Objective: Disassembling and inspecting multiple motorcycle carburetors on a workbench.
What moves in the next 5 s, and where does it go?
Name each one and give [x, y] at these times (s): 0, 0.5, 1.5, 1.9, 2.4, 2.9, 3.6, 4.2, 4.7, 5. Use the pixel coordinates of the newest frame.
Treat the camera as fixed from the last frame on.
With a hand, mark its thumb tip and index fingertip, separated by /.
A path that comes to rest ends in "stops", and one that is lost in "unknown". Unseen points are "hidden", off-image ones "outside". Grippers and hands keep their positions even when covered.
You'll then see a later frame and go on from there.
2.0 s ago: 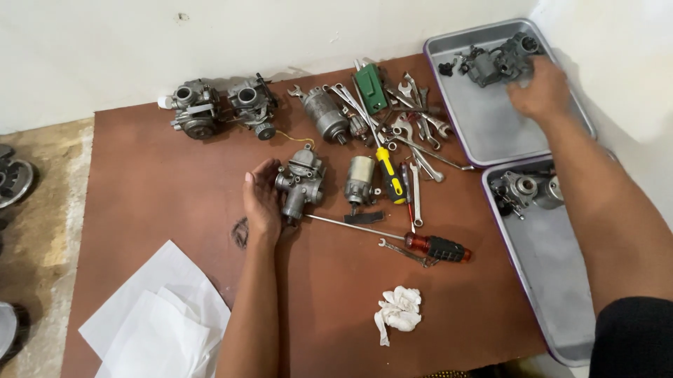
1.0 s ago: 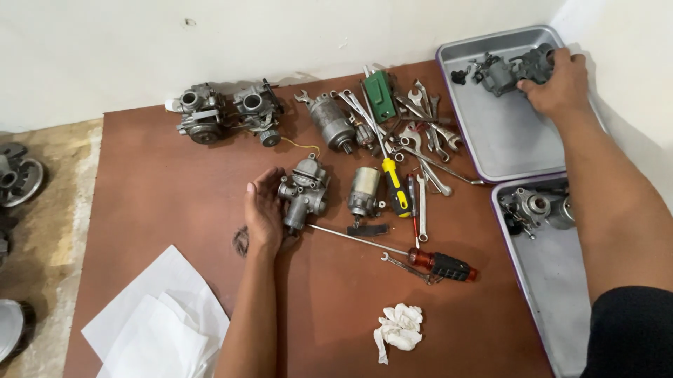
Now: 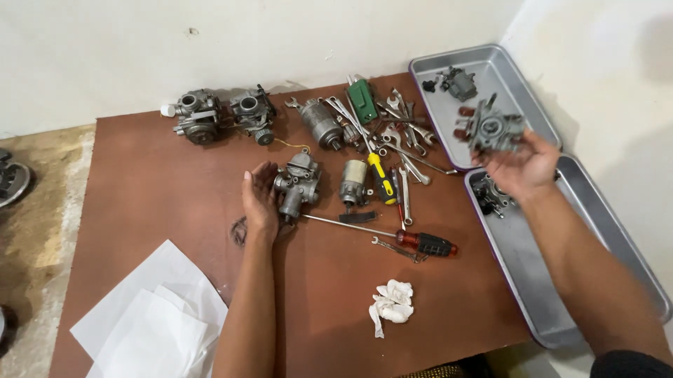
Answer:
grey carburetor body with brown floats: [490, 129] [455, 190] [424, 213] [418, 211] [415, 205] [390, 232] [345, 251] [318, 245] [318, 251] [318, 252]
left hand: [245, 175]/[270, 162] [266, 178]/[265, 151] [413, 256]/[410, 203] [402, 242]/[395, 193] [393, 221]/[387, 187] [404, 284]/[390, 195] [372, 280]/[353, 226] [343, 267]/[315, 223] [347, 273]/[323, 230] [348, 274]/[324, 231]
right hand: [521, 128]/[501, 116] [477, 177]/[443, 180] [445, 196]/[416, 209] [446, 198]/[418, 206] [445, 205]/[411, 207] [415, 224]/[388, 234] [373, 237]/[359, 269] [423, 244]/[432, 228] [414, 246]/[415, 228] [415, 240]/[418, 223]

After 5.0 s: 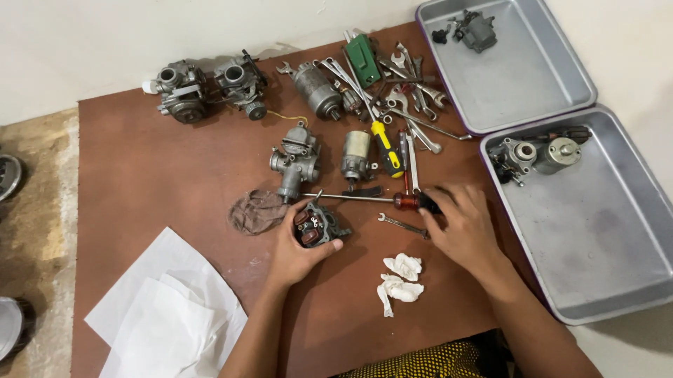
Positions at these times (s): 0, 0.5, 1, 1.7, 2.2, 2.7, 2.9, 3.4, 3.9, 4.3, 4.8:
grey carburetor body with brown floats: [318, 226] [321, 231] [321, 233] [321, 235] [323, 235] stops
left hand: [350, 246]/[323, 203] [350, 253]/[322, 204] [349, 259]/[321, 207] [349, 261]/[324, 209] [347, 261]/[322, 209] [347, 263]/[324, 210] [349, 263]/[326, 210] [349, 261]/[327, 209] [355, 259]/[327, 208] stops
right hand: [420, 208]/[423, 190] [423, 226]/[423, 220] [414, 233]/[414, 230] [408, 237]/[410, 236] [408, 239]/[405, 231] [408, 237]/[400, 228] [409, 237]/[401, 228] [411, 242]/[405, 228] [431, 237]/[437, 229] [429, 239]/[430, 235] [443, 228]/[442, 225]

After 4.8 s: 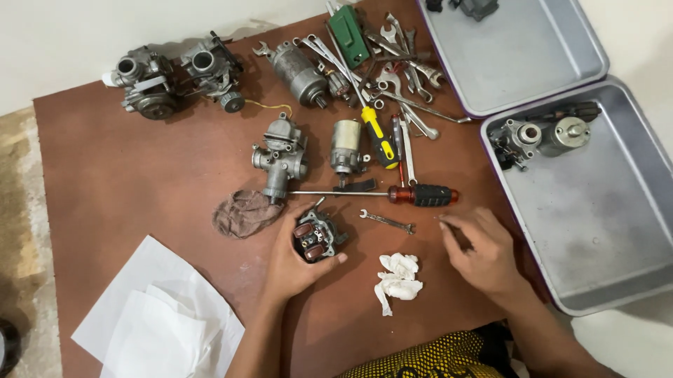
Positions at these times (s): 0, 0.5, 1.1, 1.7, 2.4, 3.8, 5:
grey carburetor body with brown floats: [317, 236] [312, 239] [312, 242] [312, 243] [313, 240] [297, 223] [226, 248]
left hand: [347, 260]/[316, 205] [345, 264]/[310, 208] [343, 266]/[311, 210] [345, 267]/[312, 211] [345, 265]/[311, 210] [321, 243]/[281, 197] [178, 257]/[232, 231]
right hand: [439, 222]/[438, 220] [423, 223]/[420, 222] [411, 232]/[407, 233] [408, 234]/[407, 233] [406, 232]/[405, 230] [416, 216]/[411, 206] [339, 246]/[333, 248]

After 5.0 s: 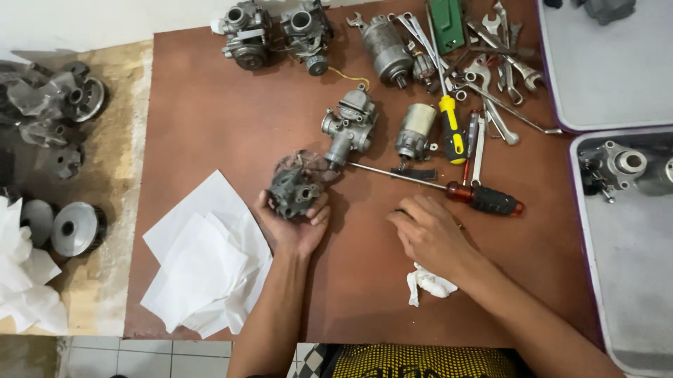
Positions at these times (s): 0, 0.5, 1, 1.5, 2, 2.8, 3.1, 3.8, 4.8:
grey carburetor body with brown floats: [294, 193] [299, 194] [323, 203] [349, 216] [359, 237] [357, 215] [362, 215] [323, 208] [328, 207]
left hand: [254, 189]/[302, 180] [261, 188]/[313, 174] [288, 189]/[336, 186] [362, 243]/[338, 187] [380, 264]/[348, 214] [332, 216]/[368, 213] [336, 206]/[376, 211] [290, 203]/[335, 191] [297, 202]/[342, 189]
right hand: [399, 220]/[393, 221] [390, 225]/[390, 222] [381, 233]/[375, 217] [391, 233]/[379, 215] [385, 228]/[378, 214] [382, 230]/[380, 223] [381, 226]/[385, 220] [445, 199]/[454, 186] [470, 183]/[460, 181]

